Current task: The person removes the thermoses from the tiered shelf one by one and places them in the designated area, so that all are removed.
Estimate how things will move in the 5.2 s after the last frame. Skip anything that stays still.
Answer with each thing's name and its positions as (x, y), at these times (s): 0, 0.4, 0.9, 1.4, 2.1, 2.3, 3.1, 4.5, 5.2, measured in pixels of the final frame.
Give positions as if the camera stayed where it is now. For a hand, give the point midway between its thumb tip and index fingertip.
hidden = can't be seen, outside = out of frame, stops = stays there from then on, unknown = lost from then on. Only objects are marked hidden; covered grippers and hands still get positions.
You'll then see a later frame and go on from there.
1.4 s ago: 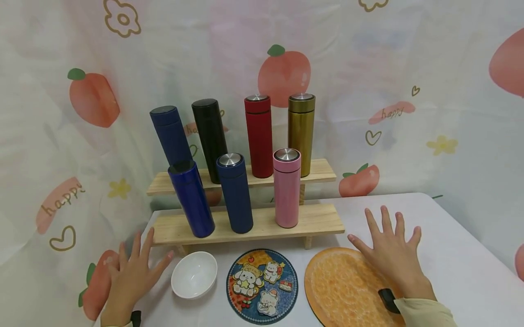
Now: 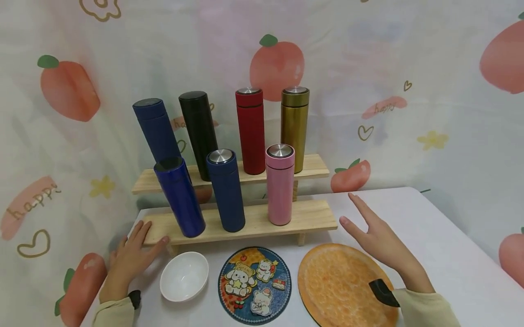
pink thermos: (280, 185) (280, 185) (280, 185) (281, 185) (282, 186) (286, 183) (342, 164) (347, 189) (343, 180)
right hand: (353, 205) (322, 184) (295, 186) (289, 189) (292, 190) (296, 187) (345, 171) (354, 194) (349, 187)

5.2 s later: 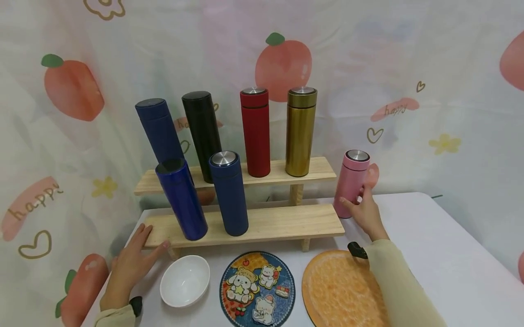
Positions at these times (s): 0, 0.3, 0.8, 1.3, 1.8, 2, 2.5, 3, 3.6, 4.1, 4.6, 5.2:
pink thermos: (350, 184) (349, 180) (348, 181) (339, 177) stops
navy thermos with silver top: (230, 193) (230, 193) (230, 193) (230, 193) (230, 193) (230, 193) (230, 193) (230, 193) (230, 193) (231, 194) (233, 195) (251, 185)
right hand: (357, 191) (355, 186) (357, 185) (372, 152) (324, 154) (302, 161) (267, 176) (249, 188) (243, 197) (244, 200) (246, 201) (263, 193)

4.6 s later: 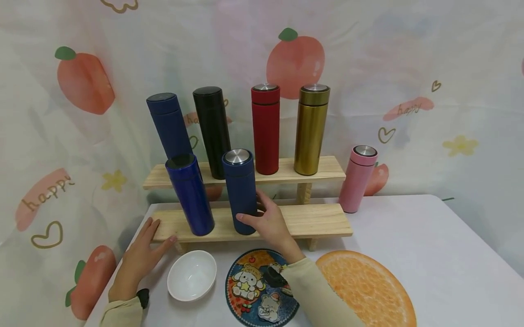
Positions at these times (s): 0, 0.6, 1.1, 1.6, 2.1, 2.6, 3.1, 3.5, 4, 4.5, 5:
navy thermos with silver top: (242, 193) (259, 183) (280, 175) (310, 168) (347, 164) (375, 164) (393, 172) (401, 178) (399, 173) (390, 174) (383, 176)
right hand: (255, 199) (272, 191) (291, 185) (319, 178) (353, 174) (376, 173) (392, 182) (402, 186) (401, 182) (395, 182) (390, 184)

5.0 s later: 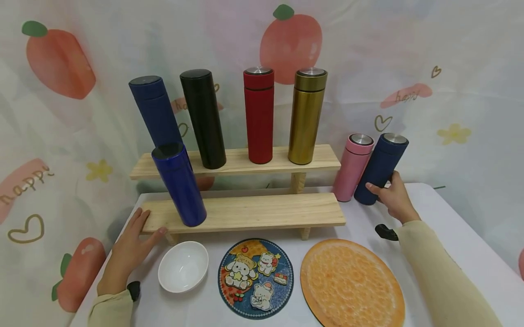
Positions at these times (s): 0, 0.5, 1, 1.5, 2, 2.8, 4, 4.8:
right hand: (385, 175) (383, 175) (399, 164) (405, 153) (362, 152) (274, 158) (198, 183) (196, 189)

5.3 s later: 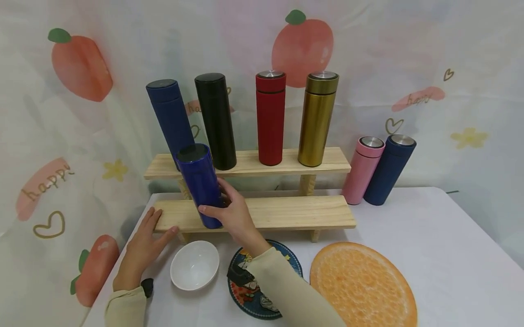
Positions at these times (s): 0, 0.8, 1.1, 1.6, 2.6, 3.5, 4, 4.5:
glossy royal blue thermos: (201, 186) (254, 175) (271, 175) (295, 175) (357, 170) (412, 178) (430, 180) (430, 178)
right hand: (219, 190) (267, 181) (283, 180) (306, 180) (361, 175) (411, 180) (428, 182) (433, 181)

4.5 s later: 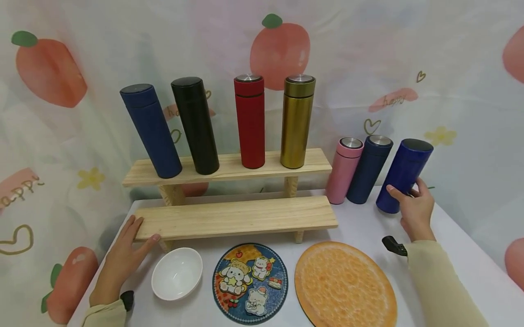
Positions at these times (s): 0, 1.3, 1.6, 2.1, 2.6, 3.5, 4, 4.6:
glossy royal blue thermos: (403, 176) (390, 163) (392, 164) (404, 176) stops
gold thermos: (296, 122) (296, 122) (296, 122) (296, 122) (296, 122) (296, 122) (298, 124) (316, 129)
right hand: (410, 179) (401, 171) (410, 170) (441, 144) (414, 119) (314, 128) (308, 129) (324, 135)

